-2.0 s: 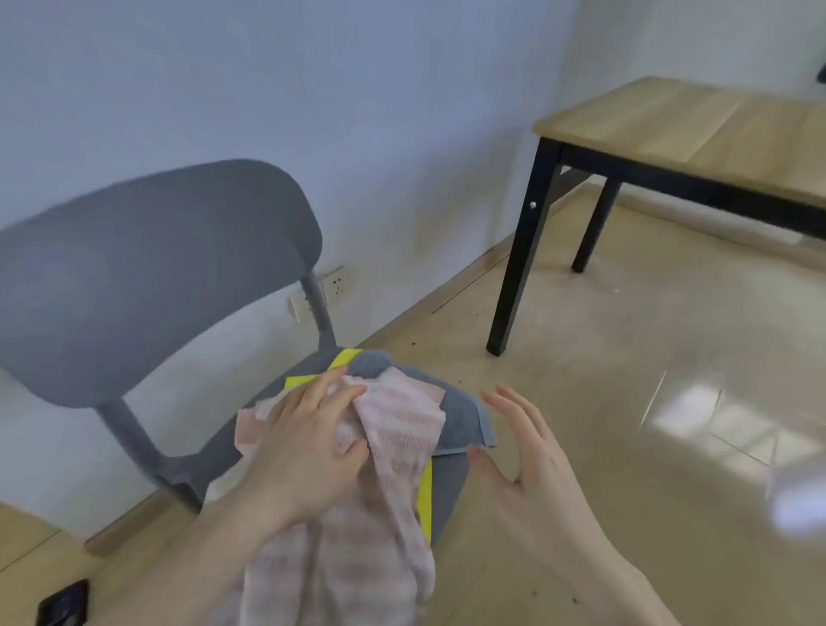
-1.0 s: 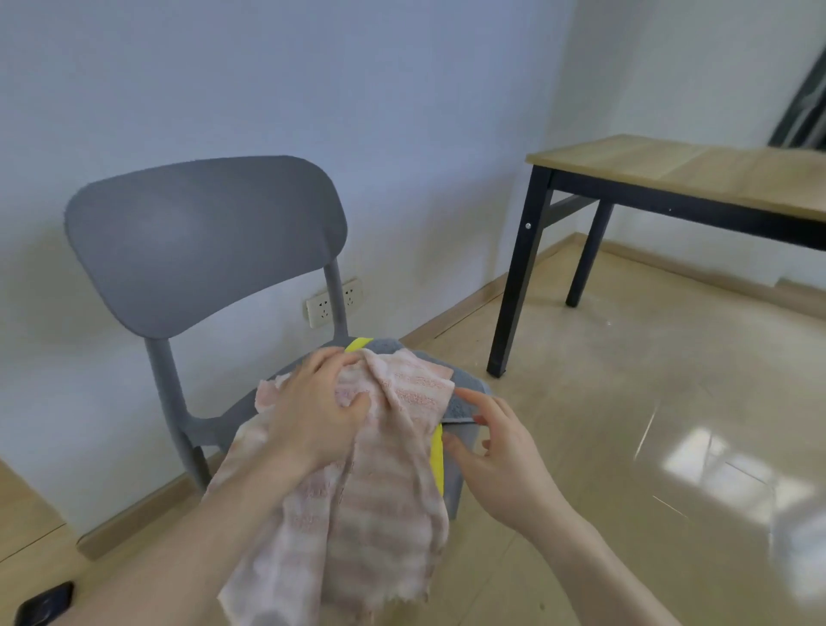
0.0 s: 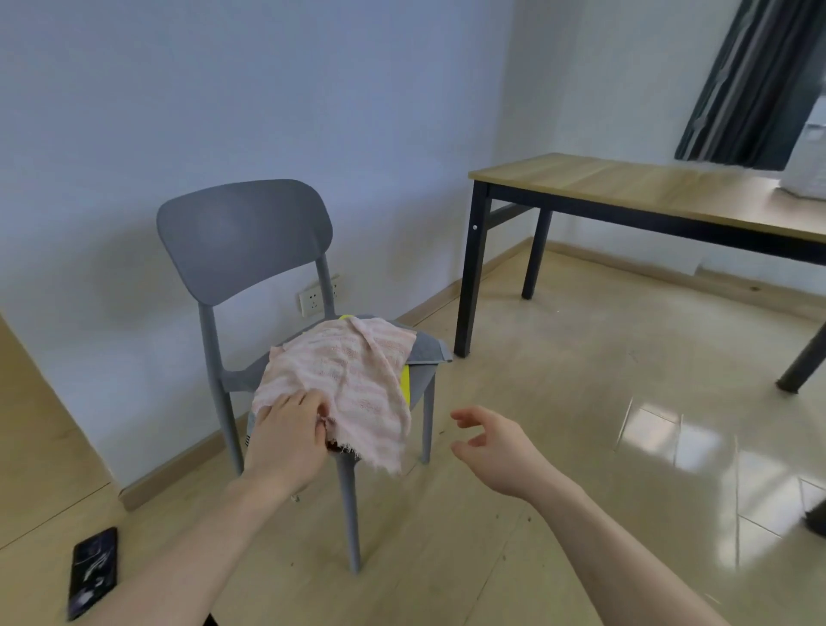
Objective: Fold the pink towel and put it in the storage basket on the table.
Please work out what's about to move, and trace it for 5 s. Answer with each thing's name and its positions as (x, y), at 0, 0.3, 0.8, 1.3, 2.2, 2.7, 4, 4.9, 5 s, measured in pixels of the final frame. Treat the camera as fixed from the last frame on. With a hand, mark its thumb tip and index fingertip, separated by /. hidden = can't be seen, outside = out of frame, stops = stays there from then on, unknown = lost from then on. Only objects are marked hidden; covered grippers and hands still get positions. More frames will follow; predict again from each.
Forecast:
pink striped towel: (342, 387) (362, 350) (468, 246) (505, 447) (529, 481) (514, 484) (543, 523) (542, 578) (542, 580)
left hand: (317, 421)/(325, 417) (353, 277)/(350, 273) (477, 47)/(493, 43) (470, 320)/(483, 296) (428, 404)/(455, 402) (446, 380)/(441, 411) (492, 444)/(481, 457) (485, 601)/(492, 599) (484, 612)/(483, 615)
right hand: (455, 439)/(452, 410) (438, 406)/(444, 378) (473, 215)/(505, 186) (628, 295)/(642, 346) (596, 381)/(615, 428) (600, 391)/(626, 438) (591, 473)/(605, 493) outside/(582, 620) outside

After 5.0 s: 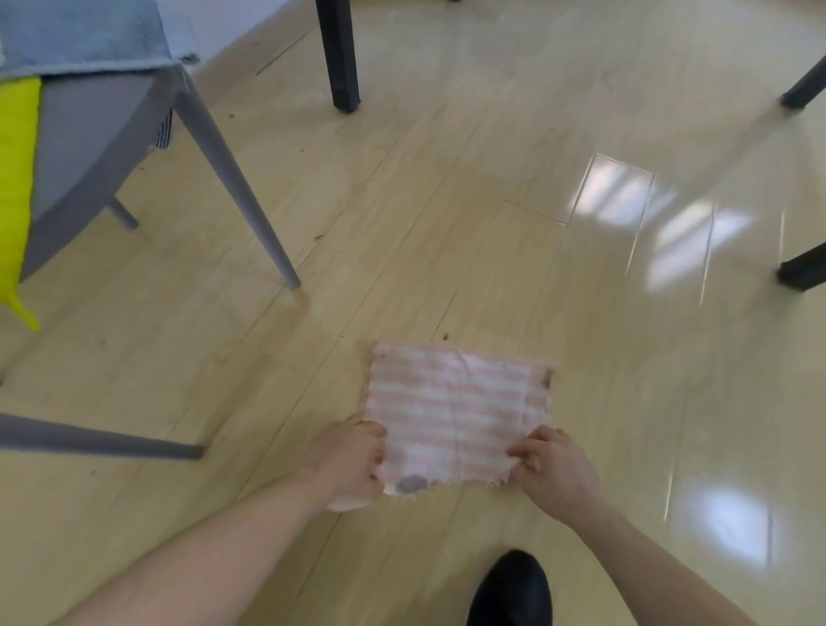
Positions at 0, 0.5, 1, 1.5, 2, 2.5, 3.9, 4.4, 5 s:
pink striped towel: (456, 416) (454, 417) (423, 444) (400, 441) (390, 450) (392, 464) (397, 459) (400, 225) hidden
left hand: (374, 477)/(375, 474) (399, 371)/(395, 337) (362, 408)/(361, 396) (337, 391)/(342, 387) (347, 409)/(340, 405) (361, 411)/(363, 409) (378, 464)/(368, 440) (358, 289)/(344, 274) unknown
right hand: (516, 465)/(509, 454) (524, 395)/(563, 383) (477, 377)/(479, 375) (374, 443)/(372, 441) (400, 486)/(408, 487) (425, 408)/(425, 397) (420, 468)/(434, 437) (467, 299)/(478, 248) unknown

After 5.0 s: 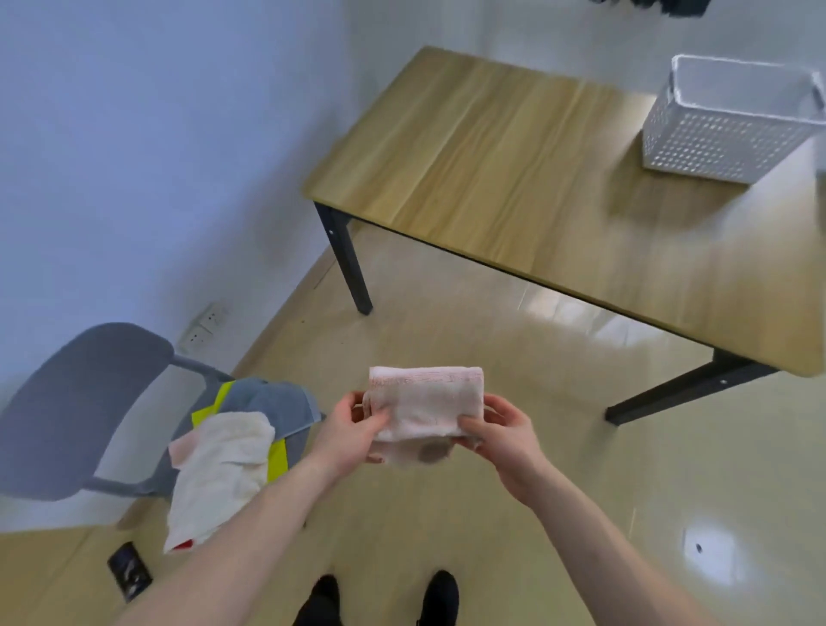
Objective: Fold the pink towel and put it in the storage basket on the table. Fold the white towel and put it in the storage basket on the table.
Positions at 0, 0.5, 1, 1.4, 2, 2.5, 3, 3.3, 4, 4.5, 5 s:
pink striped towel: (425, 409) (531, 234) (674, 104) (769, 61) (752, 64) (685, 124) (669, 131) (664, 128) (664, 128) hidden hidden
left hand: (390, 407)/(384, 399) (482, 245)/(471, 242) (623, 117)/(612, 113) (716, 89)/(712, 78) (730, 81)/(709, 85) (677, 108)/(676, 100) (668, 104)/(673, 96) (669, 103)/(668, 95) (602, 169)/(599, 151) (440, 410)/(422, 378) (268, 523)/(252, 498)
right hand: (462, 428)/(462, 407) (569, 258)/(567, 235) (704, 132)/(706, 115) (786, 76)/(785, 66) (777, 75)/(761, 66) (698, 113)/(683, 119) (677, 130)/(685, 141) (691, 127)/(687, 133) (679, 121)/(658, 111) (504, 300)/(480, 284) (360, 394)/(337, 378)

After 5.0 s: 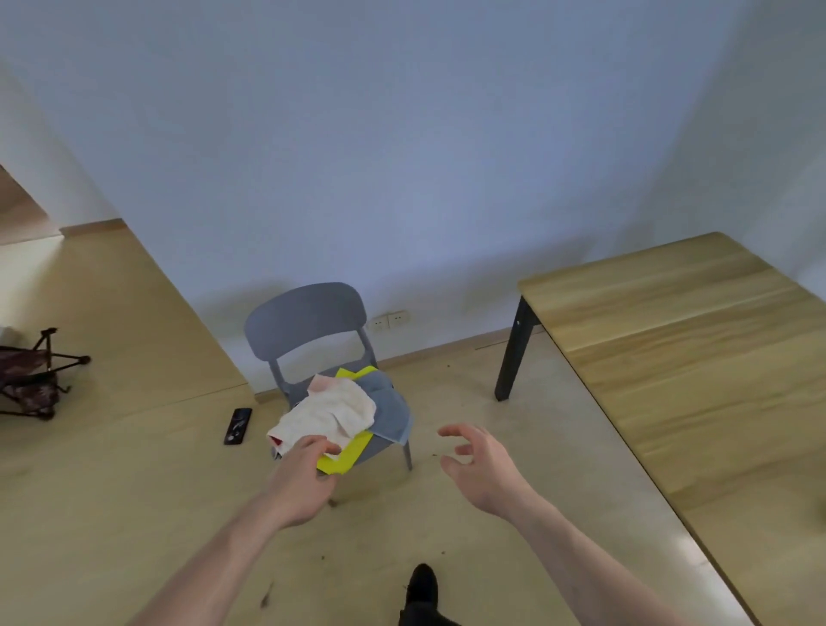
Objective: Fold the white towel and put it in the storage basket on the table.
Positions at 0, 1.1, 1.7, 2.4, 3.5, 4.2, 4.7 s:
white towel with red band: (325, 416) (325, 416) (327, 415) (317, 399) (219, 334) (290, 399) (318, 482)
left hand: (336, 474)/(340, 451) (279, 431)/(291, 428) (280, 430)/(291, 430) (286, 393)/(293, 391) (226, 283)/(219, 289) (259, 320)/(250, 321) (295, 476)/(305, 463)
right hand: (445, 453)/(441, 429) (348, 425)/(357, 410) (331, 453)/(339, 438) (319, 437)/(329, 424) (248, 329)/(257, 325) (288, 390)/(311, 380) (345, 456)/(335, 487)

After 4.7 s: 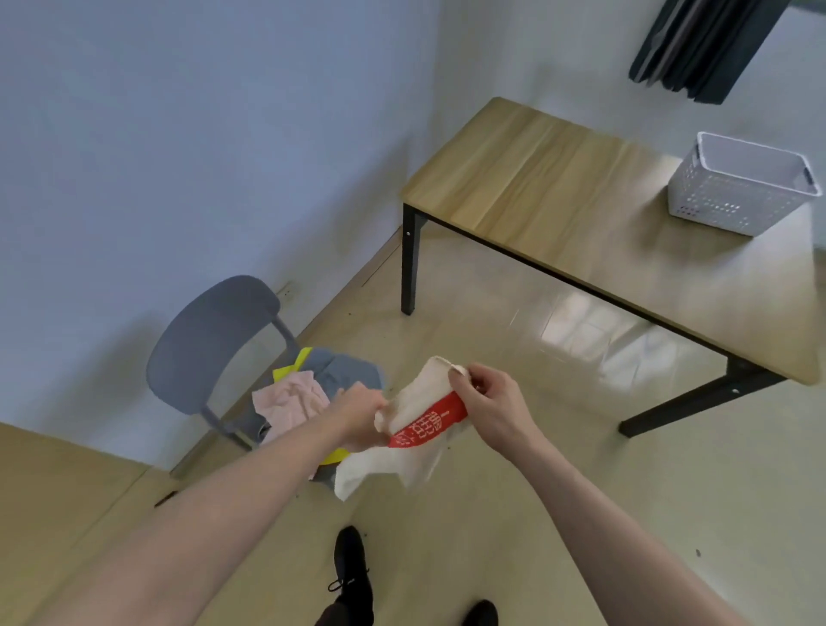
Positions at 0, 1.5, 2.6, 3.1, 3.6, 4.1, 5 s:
white towel with red band: (410, 432) (470, 489) (446, 523) (446, 522) (441, 515) (441, 517) (434, 530)
left hand: (395, 441)/(387, 429) (427, 497)/(421, 496) (427, 471)/(425, 467) (427, 480)/(429, 479) (426, 465)/(430, 466) (412, 484)/(416, 486) (392, 522)/(405, 514)
right hand: (457, 374)/(472, 400) (522, 533)/(511, 536) (497, 491)/(495, 494) (490, 494)/(488, 487) (490, 491)/(486, 489) (486, 534)/(482, 528) (461, 564)/(460, 562)

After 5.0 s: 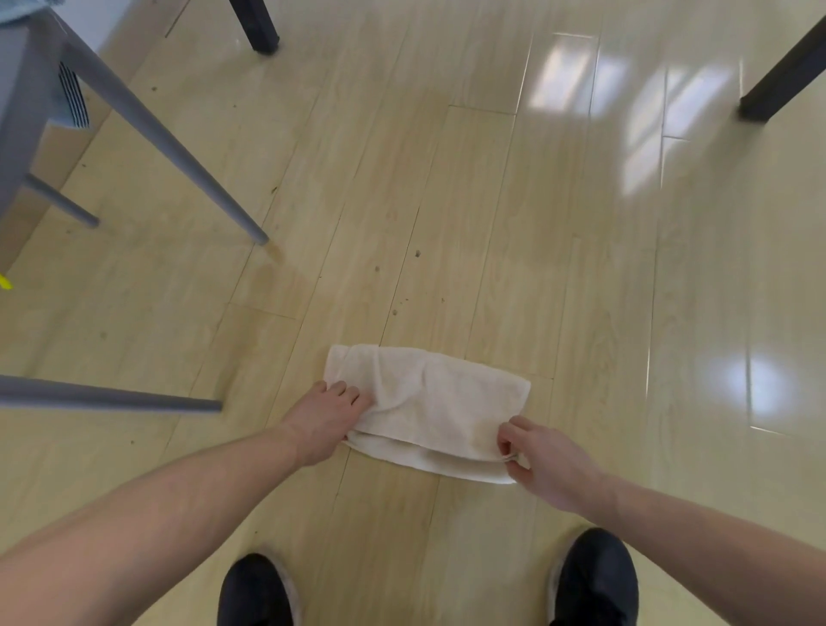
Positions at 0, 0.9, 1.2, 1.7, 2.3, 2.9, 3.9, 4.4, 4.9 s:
white towel with red band: (432, 410) (431, 421) (476, 371) (465, 379) (461, 376) (454, 389) (458, 378) (455, 374) (458, 363)
left hand: (338, 427)/(362, 402) (422, 444)/(418, 373) (432, 386)/(421, 333) (425, 370)/(436, 349) (434, 339)/(416, 344) (427, 370)/(419, 329) (410, 384)/(431, 375) (431, 372)/(427, 324) (433, 348)/(419, 340)
right hand: (510, 458)/(507, 454) (520, 404)/(522, 407) (555, 334)/(566, 339) (483, 323)/(493, 321) (482, 374)/(503, 340) (485, 368)/(476, 364) (502, 395)/(481, 386) (475, 391)/(489, 343) (480, 374)/(490, 355)

